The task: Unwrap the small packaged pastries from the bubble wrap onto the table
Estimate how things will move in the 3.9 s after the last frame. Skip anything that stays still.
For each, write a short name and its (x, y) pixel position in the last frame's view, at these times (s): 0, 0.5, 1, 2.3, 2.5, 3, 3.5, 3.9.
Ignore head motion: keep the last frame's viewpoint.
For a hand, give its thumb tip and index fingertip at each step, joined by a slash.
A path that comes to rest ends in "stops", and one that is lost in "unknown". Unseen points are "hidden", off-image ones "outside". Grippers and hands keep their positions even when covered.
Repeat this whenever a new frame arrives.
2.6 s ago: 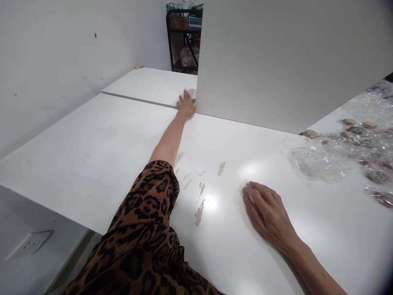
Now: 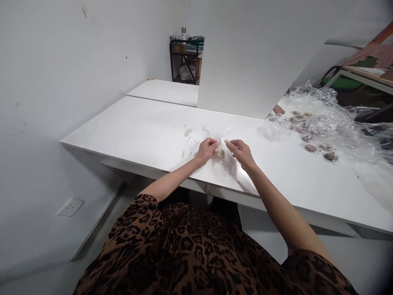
clear plastic-wrapped bundle of pastries: (220, 152) (226, 145) (222, 130) (239, 124) (244, 127) (247, 131) (220, 152) (218, 147)
left hand: (219, 143)/(217, 145) (210, 136)/(212, 139) unknown
right hand: (226, 142)/(230, 145) (231, 126)/(235, 132) (241, 101)/(251, 109) (272, 68)/(269, 85) (271, 66)/(274, 84) (284, 77)/(278, 88) (226, 143)/(226, 134) (223, 146)/(225, 134)

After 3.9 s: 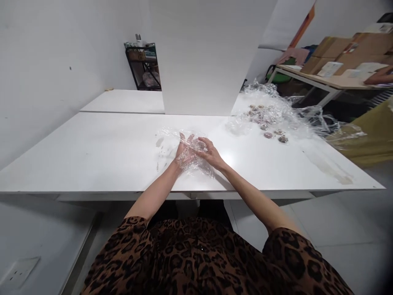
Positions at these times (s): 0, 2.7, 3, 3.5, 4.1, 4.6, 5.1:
clear plastic-wrapped bundle of pastries: (191, 154) (266, 122) hidden hidden hidden hidden hidden
left hand: (184, 130)/(197, 133) (213, 147)/(212, 141) (213, 148)/(213, 141) (215, 147)/(214, 141) (186, 130)/(187, 126) unknown
right hand: (195, 152)/(196, 139) (267, 131)/(270, 124) (242, 134)/(239, 130) (311, 146)/(326, 142) (254, 137)/(254, 127) (212, 159)/(206, 147) (210, 159)/(205, 150)

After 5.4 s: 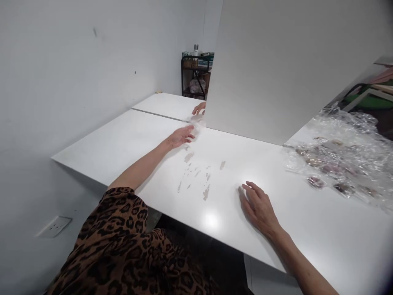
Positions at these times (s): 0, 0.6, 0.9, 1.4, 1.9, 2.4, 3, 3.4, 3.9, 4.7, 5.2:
clear plastic-wrapped bundle of pastries: (196, 127) (200, 144) (220, 173) (219, 180) (223, 197) (234, 193) (232, 183) (243, 198) (228, 183) (225, 187) (227, 187)
left hand: (194, 131)/(196, 129) (201, 148)/(200, 140) (215, 164)/(214, 165) (210, 181)/(215, 180) (228, 193)/(221, 188) (233, 185)/(235, 189) (231, 182)/(217, 161) (244, 206)/(233, 170) (223, 169)/(225, 162) (208, 164)/(219, 163) (220, 167)/(231, 171)
right hand: (244, 199)/(242, 186) (236, 188)/(235, 179) (224, 176)/(227, 171) (219, 189)/(223, 185) (233, 199)/(235, 189) (251, 199)/(251, 196) (250, 200)/(257, 194) (256, 180)/(265, 185) (235, 198)/(241, 194) (267, 196)/(272, 195) (349, 202)/(281, 174)

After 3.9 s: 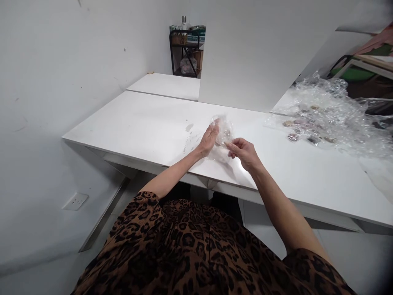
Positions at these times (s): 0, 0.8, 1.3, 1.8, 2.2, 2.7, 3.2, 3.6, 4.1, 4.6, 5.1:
clear plastic-wrapped bundle of pastries: (223, 137) (221, 143) (223, 144) (230, 143) (238, 129) (224, 132) (213, 130) (228, 135) (230, 140) (227, 141) (221, 141)
left hand: (219, 124)/(220, 121) (206, 125)/(216, 124) (216, 126)/(225, 129) (217, 123)/(215, 122) (226, 133)/(223, 132) (192, 122)/(195, 120) (197, 116)/(199, 117) (202, 121)/(204, 122) (224, 124)/(227, 131) (222, 122)/(222, 131) (222, 131)/(222, 130)
right hand: (229, 141)/(234, 142) (253, 138)/(257, 140) (300, 119)/(262, 118) (249, 119)/(255, 126) (266, 81)/(272, 96) (262, 125)/(270, 130) (217, 135)/(216, 130) (233, 114)/(235, 122) (233, 118)/(233, 128) (234, 123)/(233, 129) (226, 133)/(229, 129)

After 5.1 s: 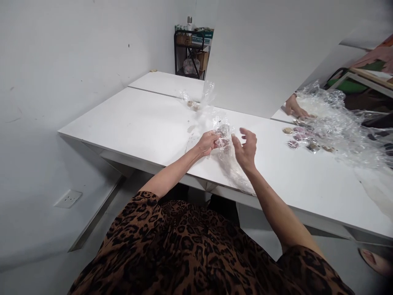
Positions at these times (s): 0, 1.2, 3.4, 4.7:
clear plastic-wrapped bundle of pastries: (223, 144) (229, 153) (249, 149) hidden
clear plastic-wrapped bundle of pastries: (194, 104) (194, 104) (194, 104) (222, 111)
left hand: (225, 135)/(224, 133) (232, 140)/(229, 143) (228, 132)/(231, 124) (223, 109)/(222, 112)
right hand: (229, 137)/(231, 133) (234, 133)/(240, 143) (275, 126)/(272, 124) (238, 122)/(244, 116)

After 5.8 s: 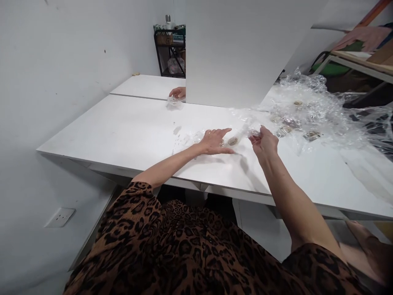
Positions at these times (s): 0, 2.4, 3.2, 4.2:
clear plastic-wrapped bundle of pastries: (236, 135) (210, 131) hidden hidden
clear plastic-wrapped bundle of pastries: (175, 102) (175, 102) (176, 98) (193, 130)
left hand: (234, 154)/(232, 130) (202, 122)/(202, 125) (174, 109)/(171, 104) (196, 121)/(198, 128)
right hand: (259, 124)/(261, 128) (226, 120)/(230, 120) (276, 128)/(278, 122) (221, 115)/(226, 124)

